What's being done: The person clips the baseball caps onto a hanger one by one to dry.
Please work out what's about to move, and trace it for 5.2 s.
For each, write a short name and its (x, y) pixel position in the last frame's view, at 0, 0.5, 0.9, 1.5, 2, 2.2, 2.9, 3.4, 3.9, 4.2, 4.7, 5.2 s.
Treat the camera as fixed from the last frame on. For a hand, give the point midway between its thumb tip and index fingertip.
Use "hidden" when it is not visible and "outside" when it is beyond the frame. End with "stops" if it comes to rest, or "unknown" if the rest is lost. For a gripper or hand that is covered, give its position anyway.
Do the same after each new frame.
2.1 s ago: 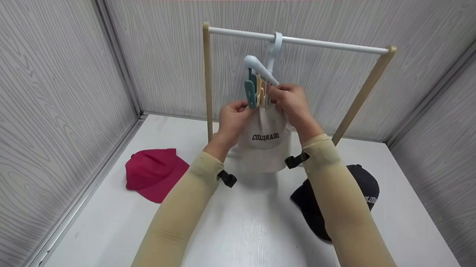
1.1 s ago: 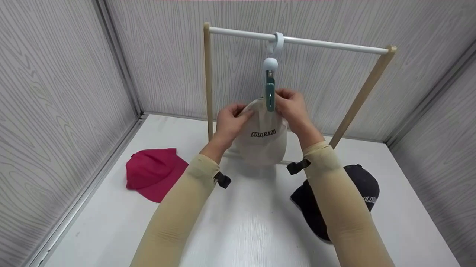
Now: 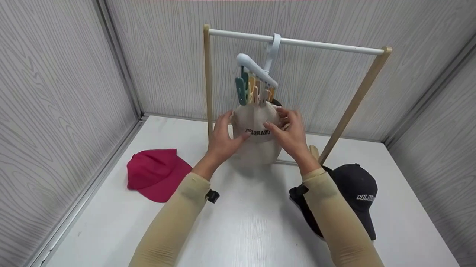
left hand: (238, 118) (237, 130) (238, 140) (244, 151) (250, 155) (249, 157) (237, 155) (227, 151) (211, 147) (197, 145) (177, 139) (158, 137)
right hand: (267, 113) (269, 125) (270, 136) (273, 149) (277, 155) (279, 155) (272, 159) (264, 161) (250, 163) (240, 162) (228, 161) (219, 160)

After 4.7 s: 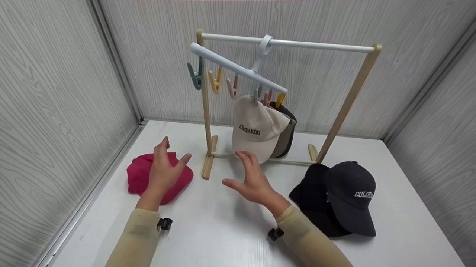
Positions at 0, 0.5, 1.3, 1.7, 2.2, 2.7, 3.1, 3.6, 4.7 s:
left hand: (175, 143) (157, 141) (141, 143) (137, 147) (138, 152) (138, 154) (139, 156) (143, 156) (152, 149)
right hand: (226, 162) (218, 162) (203, 161) (192, 164) (182, 169) (180, 171) stops

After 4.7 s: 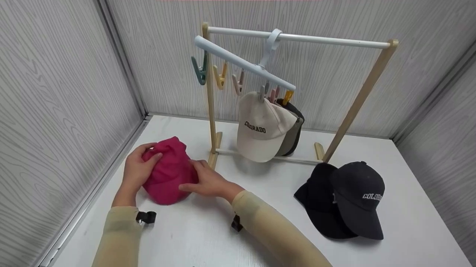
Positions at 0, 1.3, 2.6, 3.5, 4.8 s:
red baseball cap: (169, 171) (180, 186) (203, 183) (219, 181) (229, 162)
left hand: (156, 145) (179, 155) (192, 156) (208, 154) (216, 133)
right hand: (181, 169) (185, 156) (210, 157) (226, 153) (234, 136)

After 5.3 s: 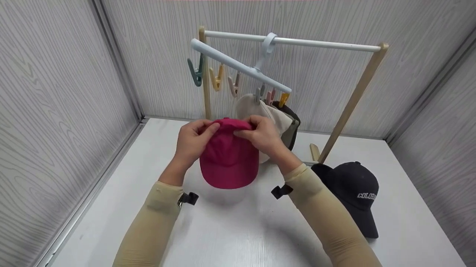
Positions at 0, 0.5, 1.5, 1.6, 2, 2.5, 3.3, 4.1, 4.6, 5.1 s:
red baseball cap: (229, 154) (231, 145) (230, 136) (230, 136) (231, 135) (232, 133) (231, 136) (230, 135) (230, 135) (233, 134)
left hand: (216, 123) (217, 112) (217, 101) (216, 100) (217, 98) stops
right hand: (234, 127) (235, 118) (234, 110) (234, 108) (235, 103) (232, 94) (222, 81) (226, 79) (229, 80) (230, 77)

